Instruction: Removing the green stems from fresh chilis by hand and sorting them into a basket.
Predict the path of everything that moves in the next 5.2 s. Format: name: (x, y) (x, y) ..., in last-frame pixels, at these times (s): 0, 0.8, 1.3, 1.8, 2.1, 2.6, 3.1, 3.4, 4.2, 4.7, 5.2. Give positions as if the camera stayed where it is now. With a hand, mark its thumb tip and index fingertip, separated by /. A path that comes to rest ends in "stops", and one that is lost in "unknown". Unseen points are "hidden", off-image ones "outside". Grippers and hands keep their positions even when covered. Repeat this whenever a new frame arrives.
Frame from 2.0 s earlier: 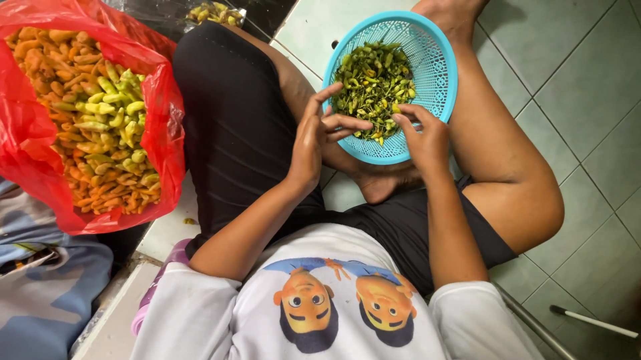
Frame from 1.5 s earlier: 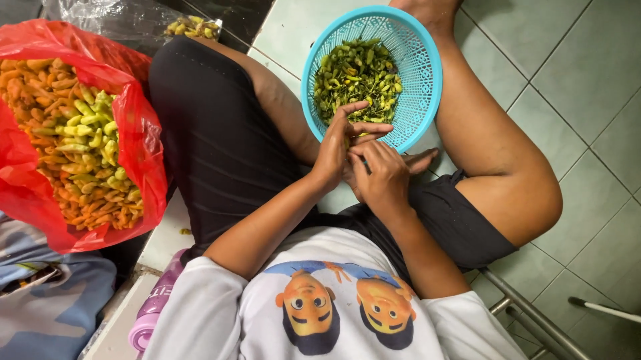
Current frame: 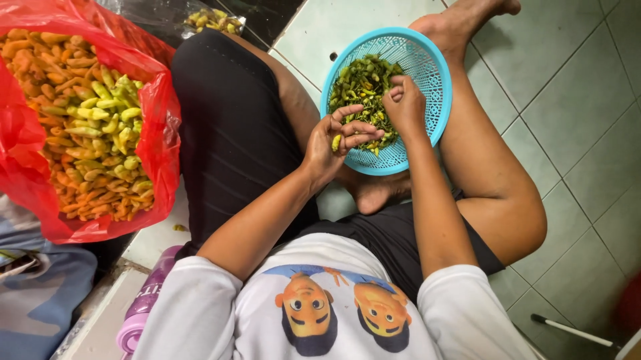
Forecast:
small green chili: (337, 143) (338, 142) (340, 146) (336, 142) (340, 143) (340, 145) (340, 146) (342, 148) (199, 146) hidden hidden
small green chili: hidden (360, 144) (341, 134) (335, 129) (340, 131) (339, 131) (340, 135) (341, 133) (188, 129) hidden hidden
small green chili: hidden hidden hidden hidden hidden (392, 138) (360, 139) (343, 139) (197, 134) hidden hidden
small green chili: hidden hidden hidden hidden hidden hidden hidden hidden (388, 124) (388, 138) (329, 181)
left hand: (341, 126)/(361, 105) (337, 119)/(363, 104) (343, 122)/(364, 105) (342, 121)/(359, 107) (345, 119)/(365, 113) (341, 121)/(360, 111) (346, 125)/(366, 113) (348, 126)/(364, 111) (194, 109)/(198, 98) (16, 175)/outside (319, 146)/(328, 118)
right hand: (388, 93)/(395, 79) (365, 146)/(372, 146) (349, 159)/(351, 159) (374, 70)/(376, 69) (372, 68)/(376, 67) (396, 139)/(397, 126) (341, 154)/(340, 145) (396, 84)/(395, 75) (388, 134)/(388, 126) (397, 138)/(398, 131) (334, 182)/(339, 182)

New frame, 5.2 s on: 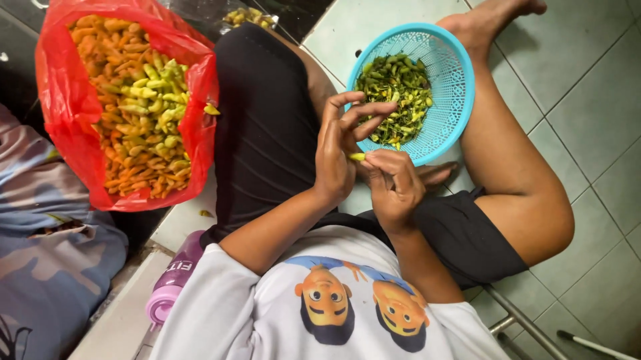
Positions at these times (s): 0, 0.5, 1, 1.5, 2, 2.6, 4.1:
small green chili: (357, 157) (359, 150) (371, 147) (365, 147) (368, 145) (347, 133) (360, 144)
left hand: (349, 120)/(359, 95) (364, 119)/(375, 96) (377, 127)/(390, 113) (367, 117)/(388, 118) (377, 118)/(391, 113) (352, 109)/(368, 96) (369, 122)/(382, 116)
right hand: (361, 159)/(366, 158) (367, 157)/(368, 158) (228, 122)/(226, 113) (204, 115)/(225, 112) (149, 125)/(138, 94) (408, 56)/(406, 55) (397, 121)/(395, 119)

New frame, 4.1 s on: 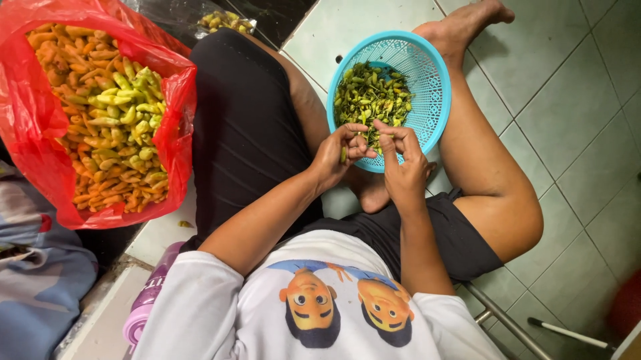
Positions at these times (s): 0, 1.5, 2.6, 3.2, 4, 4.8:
small green chili: (344, 154) (332, 149) hidden hidden hidden hidden
left hand: (352, 133)/(364, 127) (338, 121)/(353, 111) (349, 124)/(360, 114) (335, 114)/(349, 103) (337, 116)/(352, 108) (332, 114)/(349, 101)
right hand: (381, 136)/(379, 133) (357, 92)/(357, 79) (331, 165)/(331, 162) (364, 109)/(373, 111) (329, 152)/(330, 149) (372, 112)/(367, 105)

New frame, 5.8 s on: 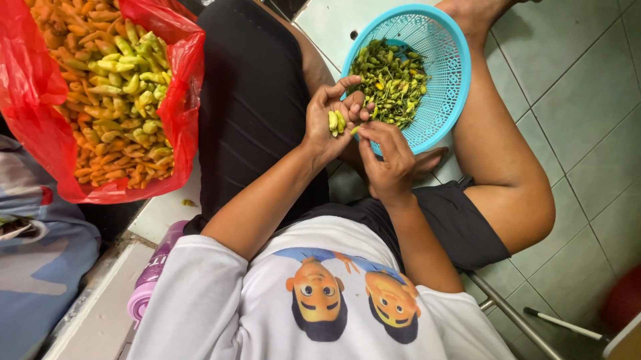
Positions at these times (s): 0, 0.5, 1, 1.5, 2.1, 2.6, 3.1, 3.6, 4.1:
small green chili: (355, 130) (342, 134) (349, 134) (343, 131) (346, 130) (348, 131) hidden hidden hidden
plump green chili: hidden hidden hidden hidden hidden (398, 117) (338, 140) (339, 135) (341, 134)
right hand: (360, 132)/(358, 130) (343, 142)/(341, 144) (377, 138)/(380, 135) (369, 50)/(368, 46) (371, 64)/(370, 57) (399, 116)/(400, 125) (337, 147)/(346, 149) (410, 89)/(407, 71) (379, 79)/(378, 63)

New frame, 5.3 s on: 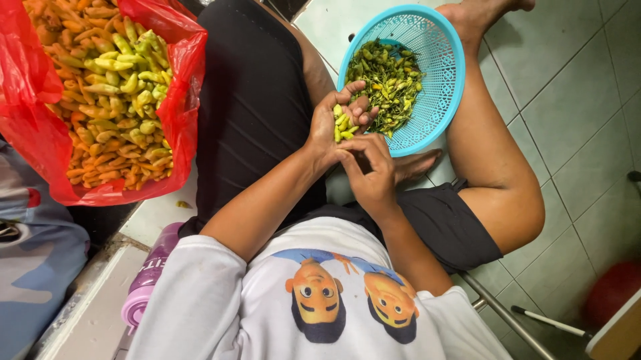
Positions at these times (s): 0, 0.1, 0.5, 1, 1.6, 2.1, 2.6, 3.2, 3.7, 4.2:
small green chili: hidden hidden hidden hidden hidden hidden hidden (417, 117) (341, 125) (343, 132)
right hand: (343, 145)/(345, 143) (374, 132)/(376, 131) (381, 92)/(375, 80) (409, 123)/(411, 113) (339, 140)/(342, 137) (338, 148)/(340, 145) (406, 84)/(399, 70) (420, 120)/(424, 105) (339, 132)/(343, 129) (340, 140)/(343, 138)

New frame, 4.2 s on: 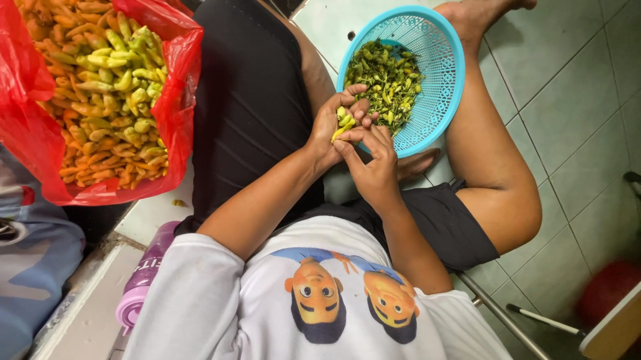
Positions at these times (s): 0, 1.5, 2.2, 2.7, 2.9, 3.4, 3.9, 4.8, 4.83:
small green chili: hidden hidden hidden hidden hidden (370, 145) (336, 142) (341, 138) (342, 138)
left hand: (353, 100)/(364, 88) (349, 97)/(362, 86) (346, 95)/(361, 84) stops
right hand: (336, 142)/(340, 139) (378, 147)/(373, 130) (383, 127)/(383, 120) (386, 96)/(387, 85) (383, 101)/(386, 86) (379, 141)/(380, 134) (332, 145)/(338, 146) (400, 115)/(405, 105) (402, 117)/(408, 105)

